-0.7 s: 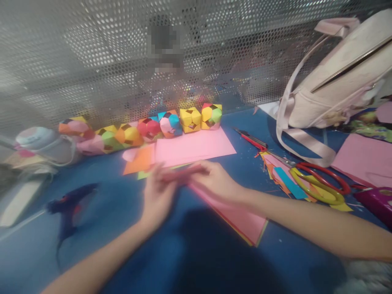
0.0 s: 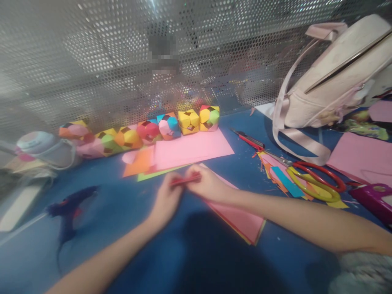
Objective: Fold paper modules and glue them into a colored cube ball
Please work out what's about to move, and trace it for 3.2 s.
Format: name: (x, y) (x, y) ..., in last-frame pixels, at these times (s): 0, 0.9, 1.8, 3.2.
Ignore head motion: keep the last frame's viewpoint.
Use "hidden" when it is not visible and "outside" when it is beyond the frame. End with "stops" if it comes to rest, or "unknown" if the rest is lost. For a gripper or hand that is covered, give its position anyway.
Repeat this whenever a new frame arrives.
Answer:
small folded pink paper: (186, 179) (188, 179) (188, 179) (219, 138)

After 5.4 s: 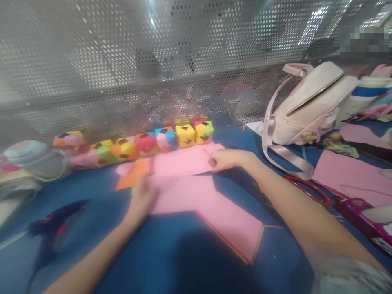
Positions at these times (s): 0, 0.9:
flat pink paper sheet: (182, 194) (187, 207)

